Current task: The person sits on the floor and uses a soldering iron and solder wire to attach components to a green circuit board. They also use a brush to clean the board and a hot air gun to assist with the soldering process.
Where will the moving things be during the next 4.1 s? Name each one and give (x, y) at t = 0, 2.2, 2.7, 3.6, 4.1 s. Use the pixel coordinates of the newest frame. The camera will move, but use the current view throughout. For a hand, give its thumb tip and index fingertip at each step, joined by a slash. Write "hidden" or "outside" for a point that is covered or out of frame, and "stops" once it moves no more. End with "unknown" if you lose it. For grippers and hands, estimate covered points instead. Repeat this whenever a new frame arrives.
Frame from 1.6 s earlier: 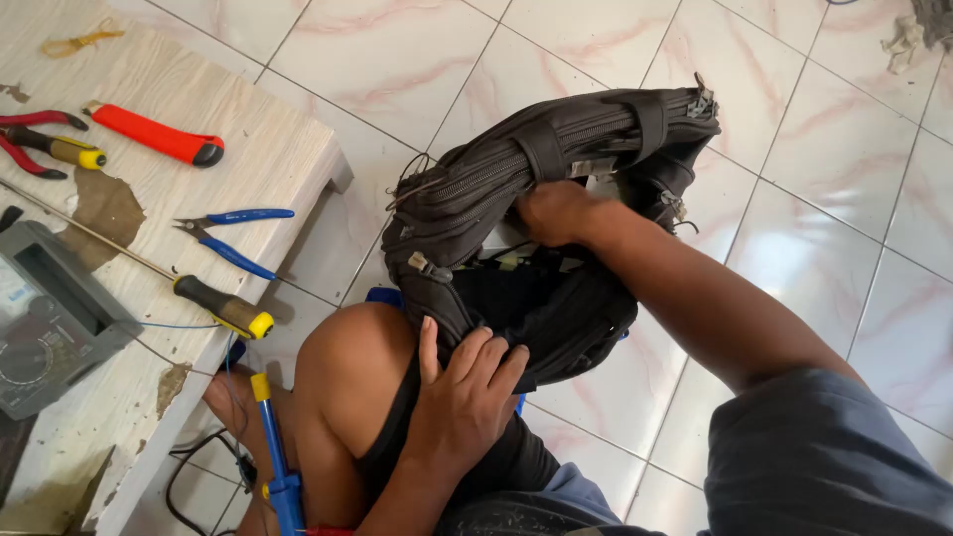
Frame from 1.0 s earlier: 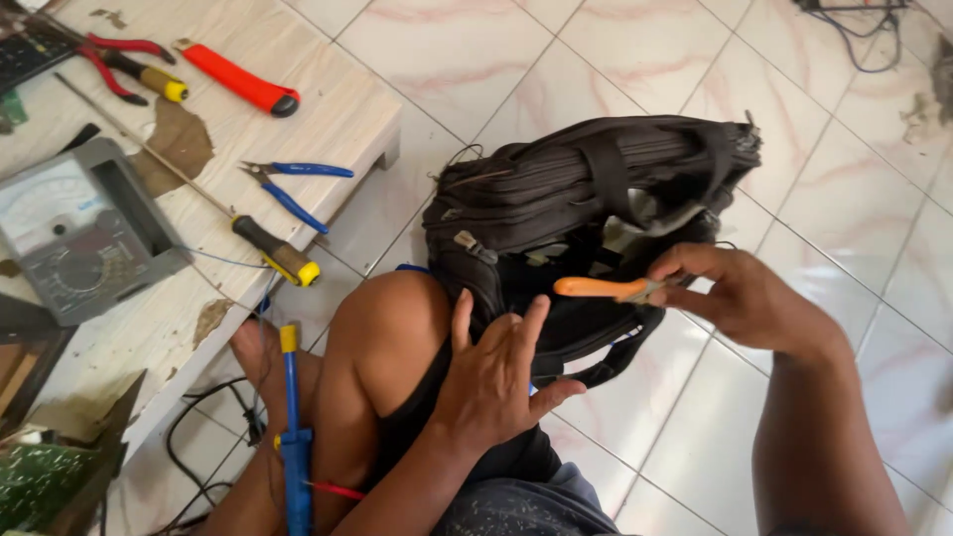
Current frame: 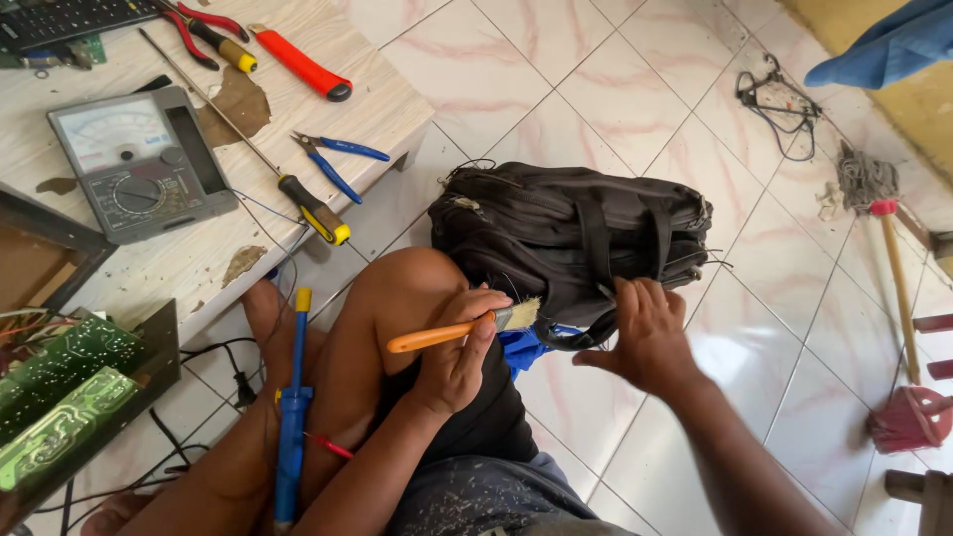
black tool bag: (566, 246) hidden (370, 298) stops
orange-handled paintbrush: (465, 328) (310, 239) (164, 426) (138, 461) (30, 366)
left hand: (490, 322)/(509, 300) outside outside outside outside
right hand: (569, 362)/(614, 283) (433, 160)/(424, 154) (274, 362)/(253, 349) (229, 445)/(211, 406) (137, 293)/(75, 313)

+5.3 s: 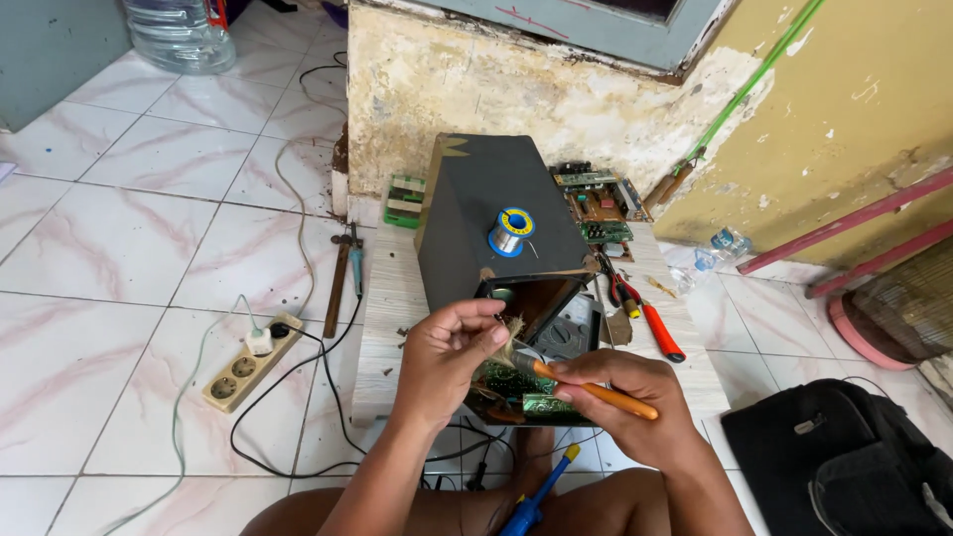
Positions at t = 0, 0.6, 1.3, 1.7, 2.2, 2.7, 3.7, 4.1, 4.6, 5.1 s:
orange-handled paintbrush: (573, 381) (597, 342) (568, 336) (560, 348) (564, 331) (576, 337) (547, 356) (565, 342) (549, 364) (523, 372)
left hand: (504, 336)/(502, 307) (510, 324)/(510, 294) (491, 311)/(488, 284) (492, 316)/(505, 301) (499, 316)/(486, 289) (499, 317)/(470, 283) (480, 443)/(477, 431) (469, 436)/(467, 426) (466, 433)/(464, 426) (471, 438)/(453, 429)
right hand: (564, 398)/(561, 379) (620, 348)/(612, 336) (595, 333)/(583, 326) (595, 338)/(577, 332) (589, 330)/(576, 321) (597, 337)/(586, 325) (544, 369)/(540, 352) (566, 356)/(561, 338) (560, 381)/(548, 366) (521, 388)/(516, 371)

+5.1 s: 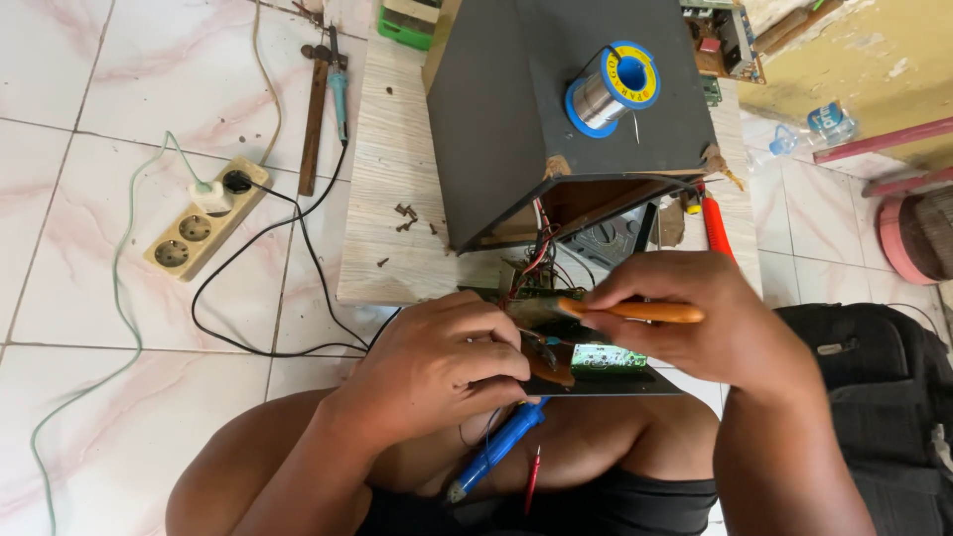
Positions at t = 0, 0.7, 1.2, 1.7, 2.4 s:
orange-handled paintbrush: (608, 310) (714, 280) (617, 313) (851, 345) (729, 427)
left hand: (535, 390)/(515, 378) (527, 382)/(517, 373) (533, 378)/(523, 378) (527, 383)/(471, 383) (300, 241)/(277, 261)
right hand: (600, 329)/(599, 309) (705, 288)/(721, 276) (607, 332)/(622, 314) (864, 339)/(860, 342) (754, 455)/(771, 447)

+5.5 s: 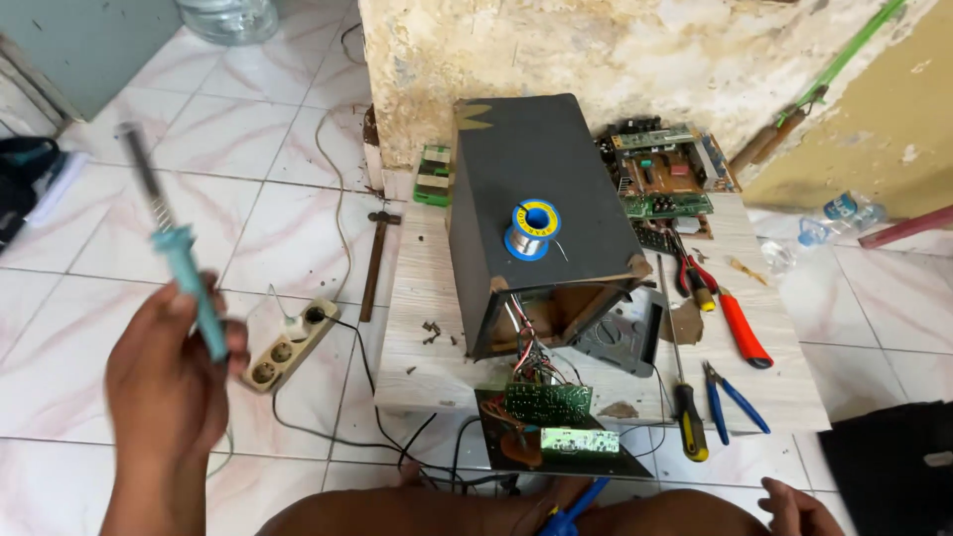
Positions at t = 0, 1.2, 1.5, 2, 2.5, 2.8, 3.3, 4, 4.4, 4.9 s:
light blue soldering iron: (174, 246) outside (880, 456) (778, 447) (744, 420) (732, 437) (821, 455) (688, 457) (676, 465) (667, 469)
blue and yellow solder wire spool: (532, 229) (532, 229) (537, 239) (640, 527) (583, 504) (533, 484) (433, 445) (460, 432) stops
left hand: (193, 302)/(218, 280) outside (545, 265)/(534, 190) outside/(697, 502) outside/(613, 469) (589, 530)/(555, 450) (475, 471)/(460, 433) stops
right hand: (777, 482)/(770, 494) outside (889, 483)/(840, 476) outside/(774, 525) (661, 528)/(744, 503) (646, 523)/(717, 506) outside/(828, 492) (705, 480)/(705, 456) (692, 487)/(697, 462) (677, 490)/(683, 469)

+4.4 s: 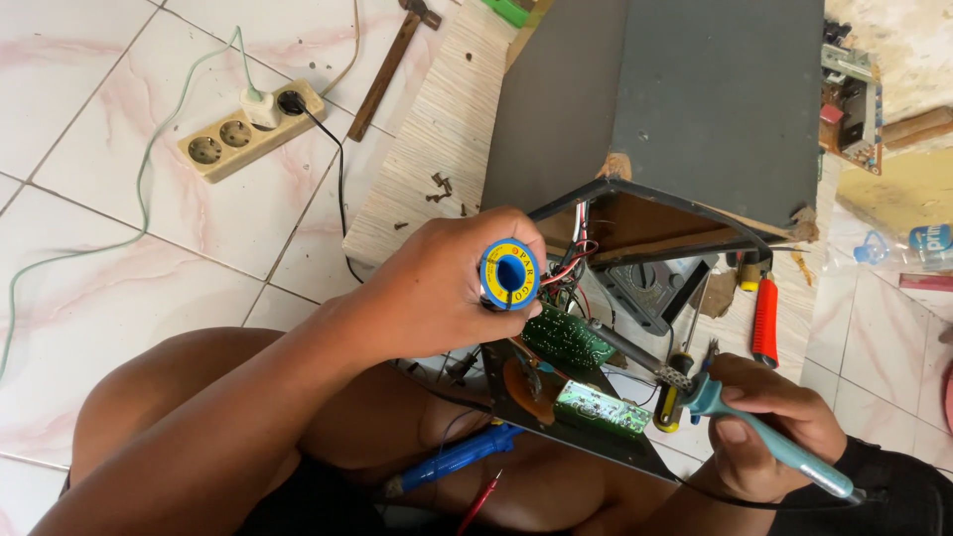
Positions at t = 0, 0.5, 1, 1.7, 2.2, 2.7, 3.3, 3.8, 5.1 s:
right hand: (727, 423)/(749, 403) (710, 420)/(735, 405) (709, 418)/(730, 401) (711, 416)/(733, 398) (711, 413)/(732, 397) (720, 417)/(738, 401) (710, 413)/(731, 397) (711, 417)/(730, 398) (705, 411)/(726, 396)

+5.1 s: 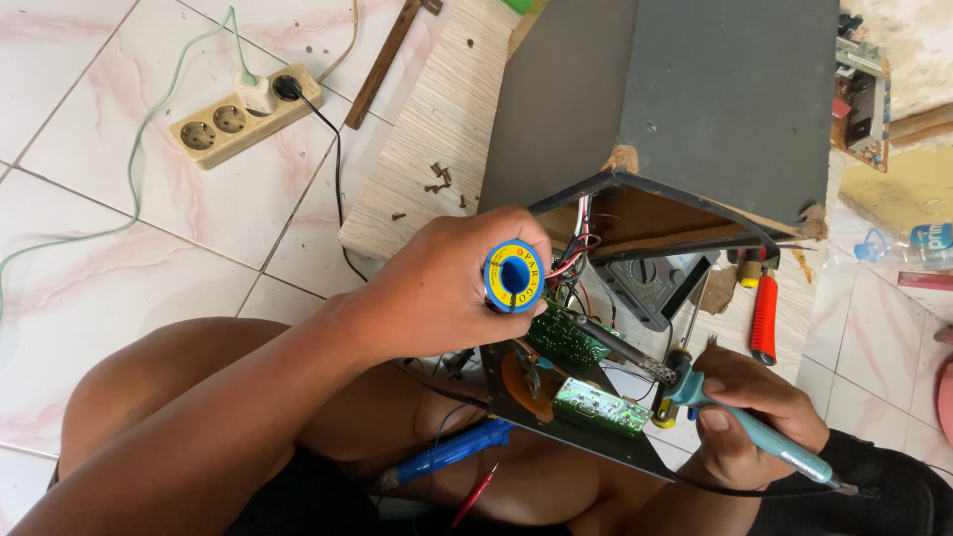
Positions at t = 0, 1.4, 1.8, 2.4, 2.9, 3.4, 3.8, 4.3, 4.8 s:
light blue soldering iron: (686, 386) (688, 387) (687, 385) (685, 383) (686, 385) (687, 384) (688, 384) (751, 408) outside
left hand: (527, 317)/(531, 268) (525, 324)/(534, 271) (525, 325)/(534, 273) (525, 325)/(535, 272) (525, 322)/(533, 270) (525, 325)/(535, 271) (526, 326)/(535, 273) (529, 323)/(539, 273) (545, 328)/(539, 283)
right hand: (706, 410)/(728, 396) (714, 410)/(732, 397) (710, 406)/(727, 394) (711, 407)/(726, 394) (708, 407)/(726, 393) (711, 407)/(725, 394) (711, 405)/(729, 394) (788, 438)/(802, 425) outside

